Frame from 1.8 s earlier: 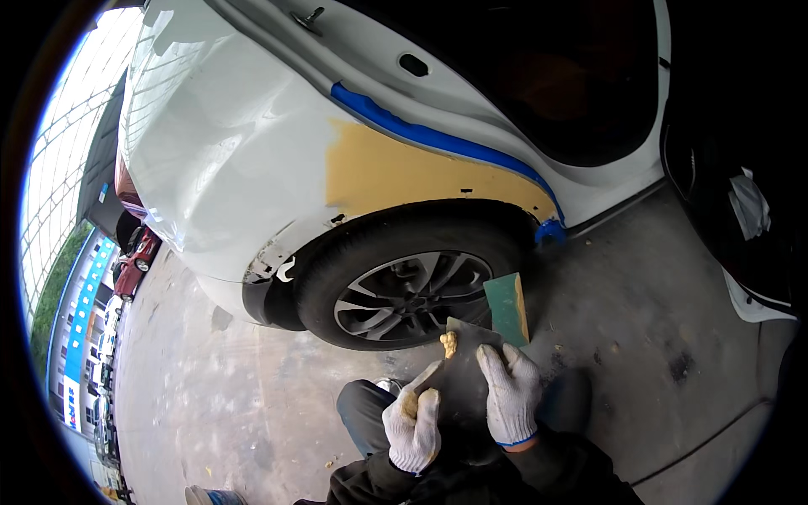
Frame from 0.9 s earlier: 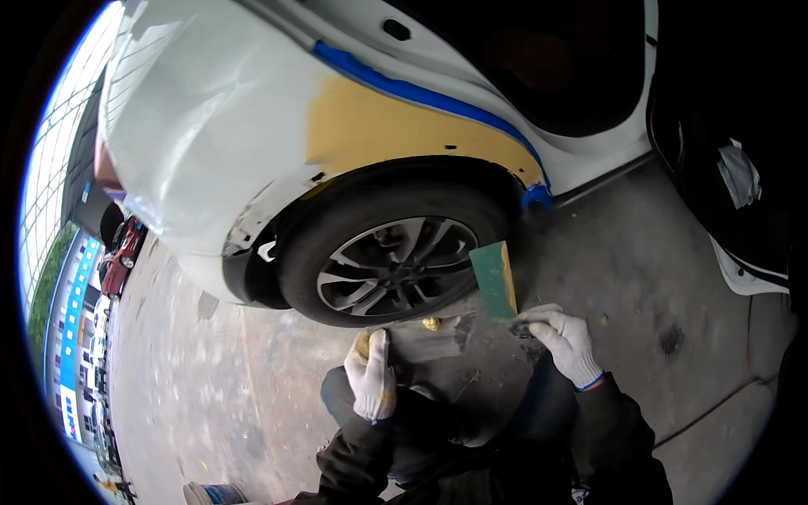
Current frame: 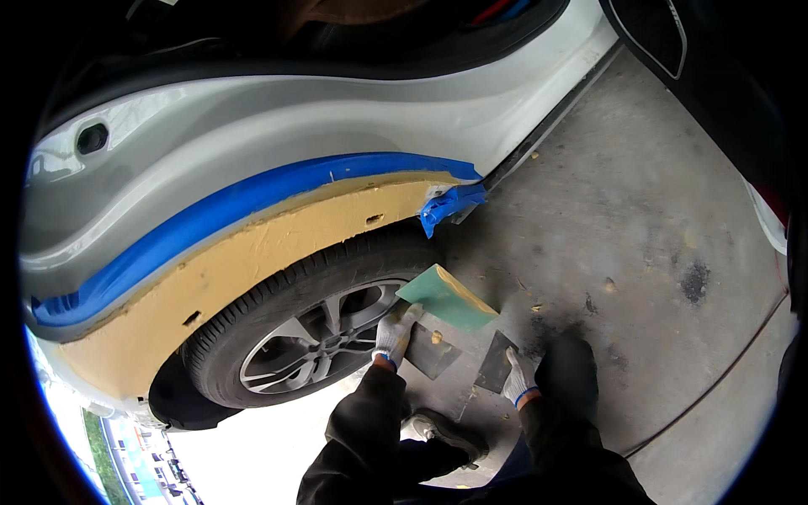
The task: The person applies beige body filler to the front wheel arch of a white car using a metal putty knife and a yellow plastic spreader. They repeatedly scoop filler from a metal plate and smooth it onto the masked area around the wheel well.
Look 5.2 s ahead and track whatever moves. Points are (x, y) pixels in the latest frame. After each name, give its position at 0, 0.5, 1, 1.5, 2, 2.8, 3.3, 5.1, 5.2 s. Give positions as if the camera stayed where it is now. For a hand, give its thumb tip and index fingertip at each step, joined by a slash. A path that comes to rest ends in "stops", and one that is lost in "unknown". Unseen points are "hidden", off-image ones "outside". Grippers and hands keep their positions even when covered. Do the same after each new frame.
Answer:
metal putty scraper: (429, 351) (428, 369) (431, 421) (427, 435) (430, 435) (429, 425) (394, 394) (435, 441) (440, 431)
metal putty scraper: (496, 364) (488, 357) (493, 355) (493, 351) (461, 362) (495, 351) (441, 388) (598, 405) (597, 399)
green flexible spreading sheet: (447, 299) (446, 314) (446, 346) (446, 356) (444, 355) (445, 355) (414, 341) (413, 410) (420, 396)
left hand: (418, 306)/(418, 304) (408, 326)/(403, 324) (417, 377)/(416, 382) (417, 393)/(418, 400) (423, 393)/(422, 393) (415, 382)/(417, 377) (380, 352)/(390, 350) (400, 427)/(407, 423) (407, 413)/(418, 411)
right hand: (509, 348)/(507, 348) (505, 343)/(502, 341) (506, 341)/(502, 344) (503, 336)/(499, 340) (467, 342)/(462, 347) (506, 329)/(495, 322) (459, 377)/(454, 367) (627, 368)/(601, 376) (620, 373)/(592, 370)

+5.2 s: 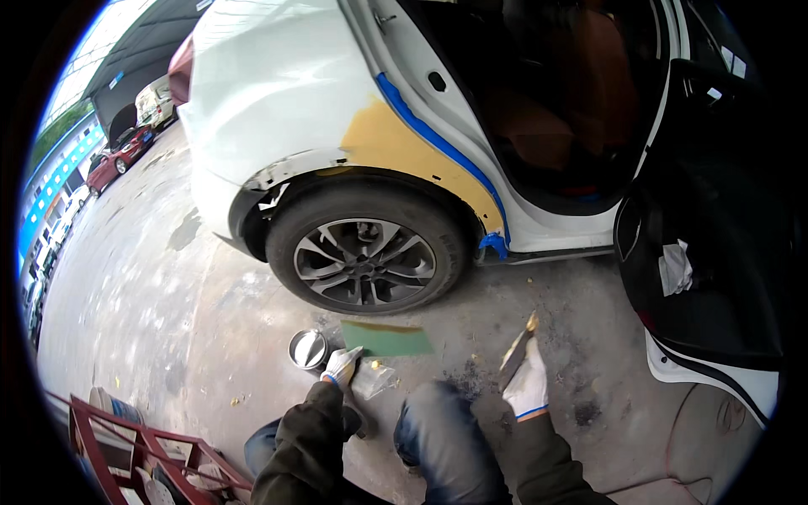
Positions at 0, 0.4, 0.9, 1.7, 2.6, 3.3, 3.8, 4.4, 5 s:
metal putty scraper: (370, 379) (369, 381) (361, 396) (349, 395) (341, 392) (347, 394) (353, 395) (348, 392) (347, 387)
metal putty scraper: (516, 353) (467, 372) (443, 373) (442, 366) (463, 400) (416, 369) (382, 355) (402, 356) (438, 374)
green flexible spreading sheet: (386, 340) (398, 338) (391, 338) (391, 343) (393, 363) (381, 351) (361, 346) (383, 342) (400, 341)
left hand: (363, 348)/(367, 355) (368, 355)/(372, 360) (356, 359)/(355, 355) (352, 362)/(352, 364) (344, 370)/(357, 367) (354, 367)/(361, 361) (359, 365)/(357, 360) (360, 366)/(360, 359) (357, 359)/(362, 354)
right hand: (534, 339)/(521, 333) (477, 360)/(469, 357) (457, 361)/(453, 359) (443, 351)/(439, 353) (464, 390)/(455, 390) (418, 358)/(413, 363) (387, 343)/(383, 345) (406, 343)/(402, 344) (443, 361)/(437, 362)

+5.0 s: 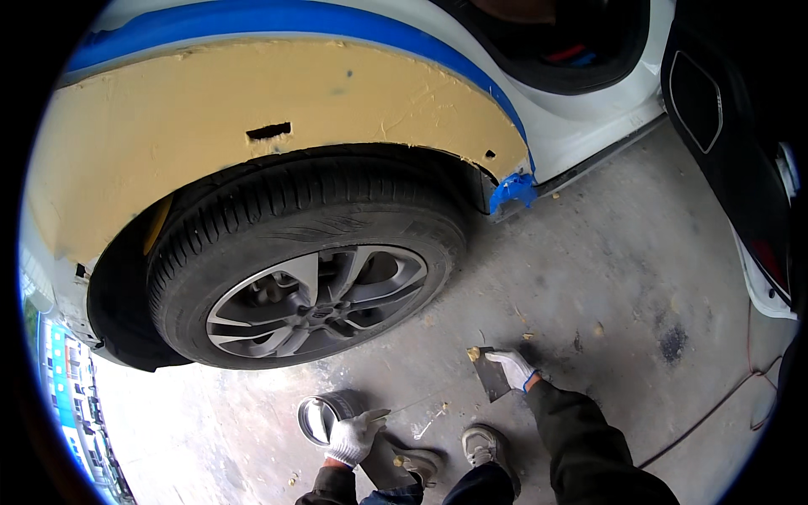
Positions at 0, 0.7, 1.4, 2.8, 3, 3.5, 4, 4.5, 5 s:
metal putty scraper: (386, 465) (408, 457) (442, 374) (404, 418) outside hidden (581, 484) (581, 334) (472, 354)
metal putty scraper: (490, 374) (481, 392) (544, 375) (720, 389) outside hidden (653, 380) (608, 289) (592, 328)
green flexible spreading sheet: (423, 396) (442, 392) (462, 336) (444, 298) stops
left hand: (381, 424)/(383, 412) (412, 409)/(408, 400) (438, 325)/(430, 323) (318, 422)/(360, 413) outside unknown
right hand: (490, 355)/(483, 357) (482, 368)/(466, 365) (569, 345)/(551, 342) (741, 376)/(728, 351) unknown

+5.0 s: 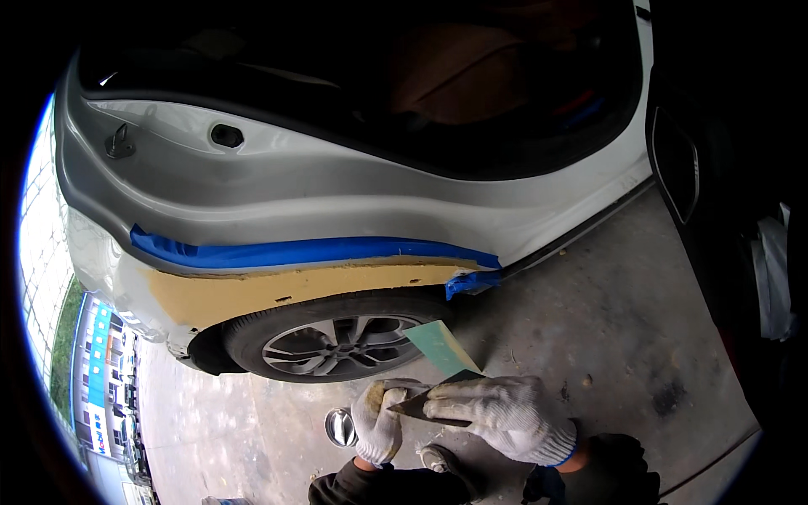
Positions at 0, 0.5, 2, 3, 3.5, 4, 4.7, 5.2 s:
metal putty scraper: (401, 394) (416, 392) (418, 438) outside (292, 494) (312, 499) (348, 504) outside
metal putty scraper: (436, 398) (480, 375) (464, 383) outside hidden hidden (314, 493) outside
yellow plastic spreader: hidden hidden hidden hidden hidden (235, 340) (490, 495) outside
left hand: (395, 389)/(404, 390) (390, 384)/(396, 381) (377, 403)/(411, 392) outside (301, 503)/(299, 500) (311, 503)/(313, 497) outside/(324, 497) outside
right hand: (458, 425)/(435, 405) (500, 373)/(495, 366) (472, 370)/(468, 355) (284, 393)/(276, 370) unknown

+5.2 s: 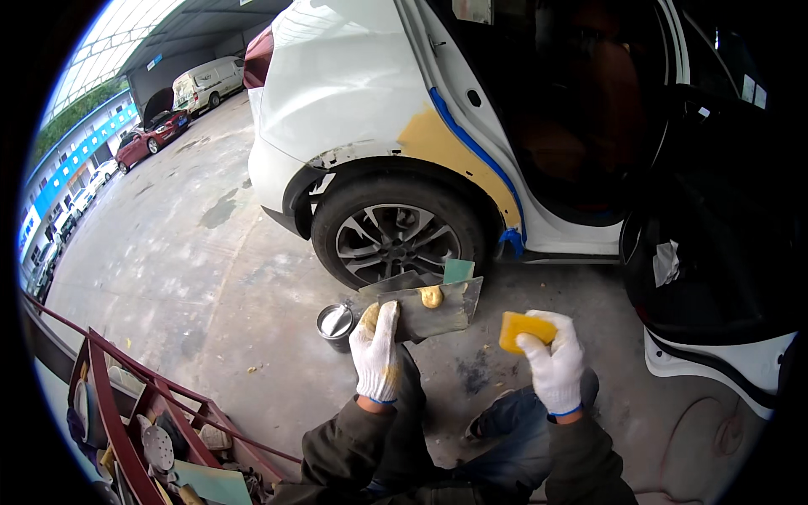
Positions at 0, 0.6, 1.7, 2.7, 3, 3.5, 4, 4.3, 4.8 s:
metal putty scraper: (431, 312) (445, 315) (438, 290) (455, 225) (449, 222) (452, 221) (456, 214) (457, 216) (431, 229)
metal putty scraper: (391, 285) (411, 284) (419, 273) (423, 213) (418, 208) (418, 207) (426, 203) (430, 205) (398, 222)
yellow plastic spreader: (526, 332) (519, 324) (557, 239) (527, 170) (530, 178) (526, 161) (494, 174) (481, 177) (502, 131)
left hand: (391, 306)/(401, 311) (405, 303)/(414, 302) (412, 270)/(416, 285) (420, 214)/(423, 225) (417, 211)/(420, 219) (418, 215)/(423, 217) (433, 214)/(433, 216) (438, 216)/(436, 218) (401, 229)/(404, 235)
right hand: (521, 339)/(535, 317) (521, 319)/(527, 304) (594, 233)/(567, 234) (531, 166)/(524, 166) (531, 167)/(521, 160) (533, 170)/(519, 149) (500, 178)/(499, 185) (487, 187)/(488, 188) (506, 137)/(499, 133)

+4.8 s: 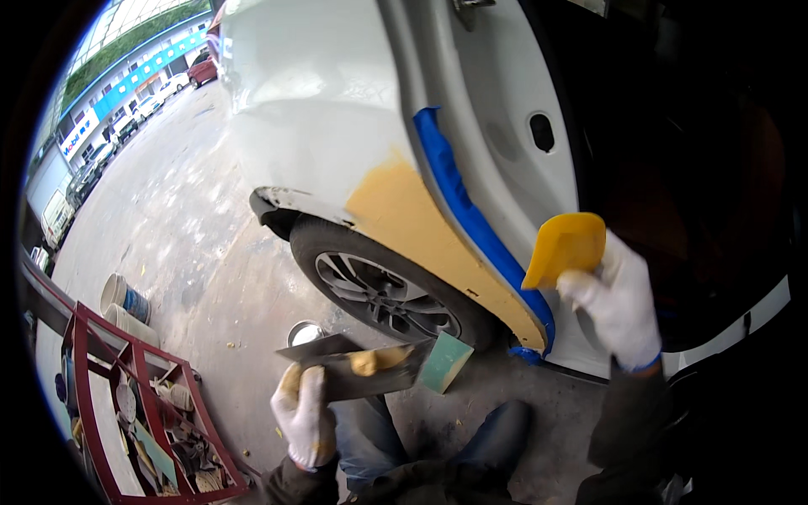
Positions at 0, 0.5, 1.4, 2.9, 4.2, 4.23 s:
metal putty scraper: (366, 371) (321, 393) (338, 395) (347, 408) stops
metal putty scraper: (318, 347) (283, 373) (301, 375) (306, 386) stops
yellow plastic spreader: (564, 251) (470, 207) (533, 257) (490, 210) (558, 214) (566, 223)
left hand: (310, 370)/(325, 365) (277, 393)/(292, 391) (296, 392)/(312, 391) (300, 406)/(310, 400) stops
right hand: (565, 274)/(558, 249) (497, 225)/(496, 212) (562, 249)/(552, 230) (504, 224)/(506, 212) (572, 224)/(564, 194) (584, 230)/(577, 196)

